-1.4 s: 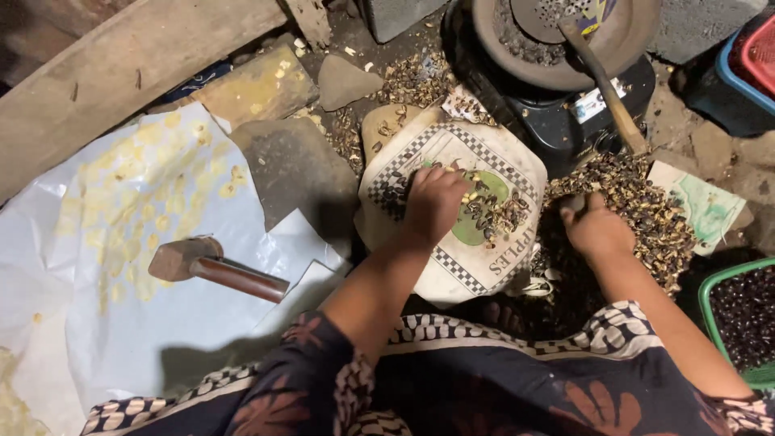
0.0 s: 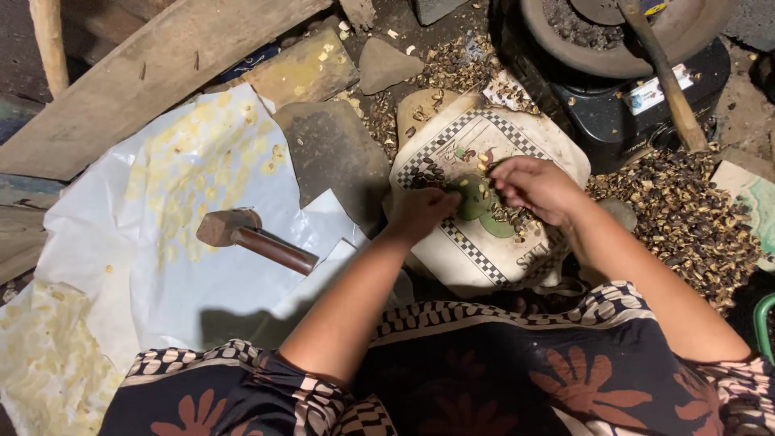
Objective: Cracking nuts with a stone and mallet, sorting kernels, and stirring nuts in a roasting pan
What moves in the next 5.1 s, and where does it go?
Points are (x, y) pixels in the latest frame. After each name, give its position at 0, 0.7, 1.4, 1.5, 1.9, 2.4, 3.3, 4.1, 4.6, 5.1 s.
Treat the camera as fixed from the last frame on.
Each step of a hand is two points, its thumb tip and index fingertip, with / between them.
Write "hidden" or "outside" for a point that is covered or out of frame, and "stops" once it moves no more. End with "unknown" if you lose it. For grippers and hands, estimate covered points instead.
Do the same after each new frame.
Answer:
metal mallet with square head: (245, 236) (245, 236) (245, 236) (245, 236) (245, 236) (245, 236) (246, 191) (249, 187) (256, 201) (233, 190)
handful of yellow kernels: hidden hidden (430, 211) (412, 186) (402, 189) (172, 119) hidden hidden hidden hidden
left hand: (456, 195)/(452, 206) (461, 244)/(460, 237) (434, 179)/(439, 186) (411, 166)/(414, 175) (400, 170)/(405, 172) (164, 87)/(184, 100) (261, 199)/(253, 194) (237, 225)/(231, 226) (232, 240)/(221, 233) (227, 252)/(219, 248)
right hand: (505, 174)/(496, 178) (482, 162)/(482, 156) (486, 158)/(489, 153) (481, 167)/(486, 160) (461, 195)/(455, 185) (316, 202)/(314, 183) (255, 213)/(277, 200) (253, 201)/(274, 188) (260, 220)/(279, 198) (235, 211)/(256, 188)

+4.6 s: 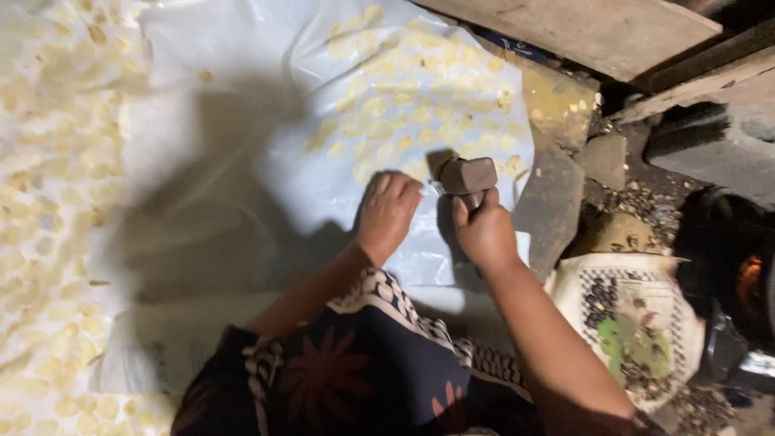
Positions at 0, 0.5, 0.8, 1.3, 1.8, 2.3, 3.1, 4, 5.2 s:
metal mallet with square head: (470, 184) (488, 170) (508, 157) (444, 179) (454, 176) (422, 204) (454, 173) (452, 161) (349, 173)
left hand: (419, 196)/(421, 184) (405, 203)/(405, 194) (424, 193)/(423, 189) (383, 206)/(386, 199) (393, 201)/(400, 183) (361, 180)/(361, 168) (378, 201)/(373, 193) (351, 197)/(343, 168) (315, 215)/(297, 192)
right hand: (458, 203)/(483, 198) (470, 188)/(495, 182) (494, 183)/(506, 194) (440, 208)/(464, 205) (446, 200)/(468, 205) (412, 228)/(438, 218) (435, 207)/(451, 219) (422, 199)/(428, 209) (348, 198)/(367, 185)

